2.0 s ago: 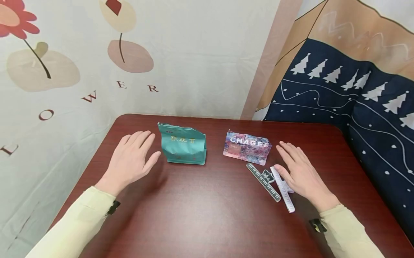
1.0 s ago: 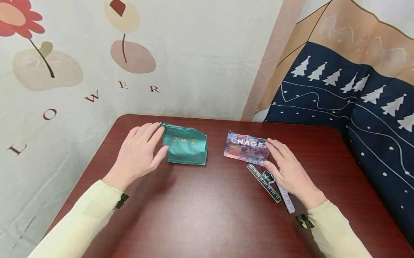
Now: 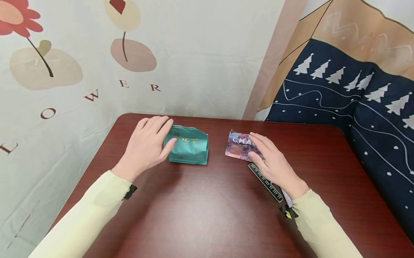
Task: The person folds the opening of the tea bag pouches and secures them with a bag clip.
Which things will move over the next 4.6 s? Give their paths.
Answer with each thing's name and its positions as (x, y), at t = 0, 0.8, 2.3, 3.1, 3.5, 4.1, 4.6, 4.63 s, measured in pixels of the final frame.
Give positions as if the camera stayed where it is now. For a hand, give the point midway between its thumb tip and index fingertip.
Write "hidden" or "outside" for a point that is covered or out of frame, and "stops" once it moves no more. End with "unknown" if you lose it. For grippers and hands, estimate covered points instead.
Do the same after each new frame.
left hand: (166, 128) (176, 125) (184, 130) (185, 131) (188, 133) stops
right hand: (244, 146) (229, 141) (204, 138) (201, 140) stops

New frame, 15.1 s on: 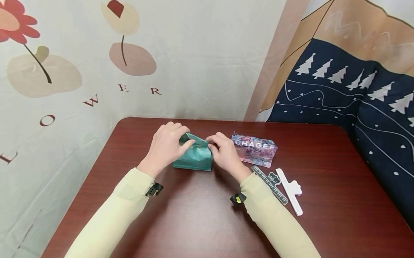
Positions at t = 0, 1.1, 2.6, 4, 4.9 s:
right hand: (202, 143) (200, 144) (218, 154) (248, 164) (261, 167)

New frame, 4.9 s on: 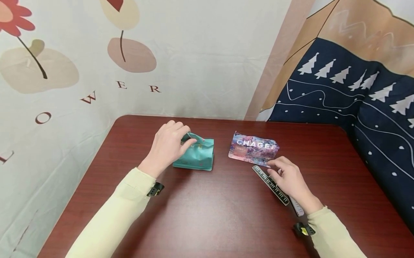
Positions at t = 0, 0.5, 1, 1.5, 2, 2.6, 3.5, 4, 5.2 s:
black piano-key bag clip: (271, 184) (271, 184) (271, 185) (272, 185) (271, 184) (273, 183) (268, 177) (262, 169) (254, 160)
right hand: (263, 168) (267, 170) (268, 175) (269, 178) (268, 178) (267, 176) (263, 173) (259, 165) (252, 156)

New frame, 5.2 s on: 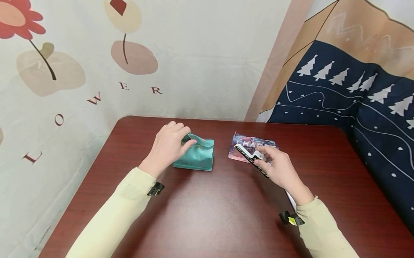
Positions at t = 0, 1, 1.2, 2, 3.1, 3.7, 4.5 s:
black piano-key bag clip: (252, 159) (245, 154) (243, 154) (236, 152) (228, 150) (227, 149) (224, 149)
right hand: (251, 156) (244, 156) (242, 156) (234, 153) (226, 150) stops

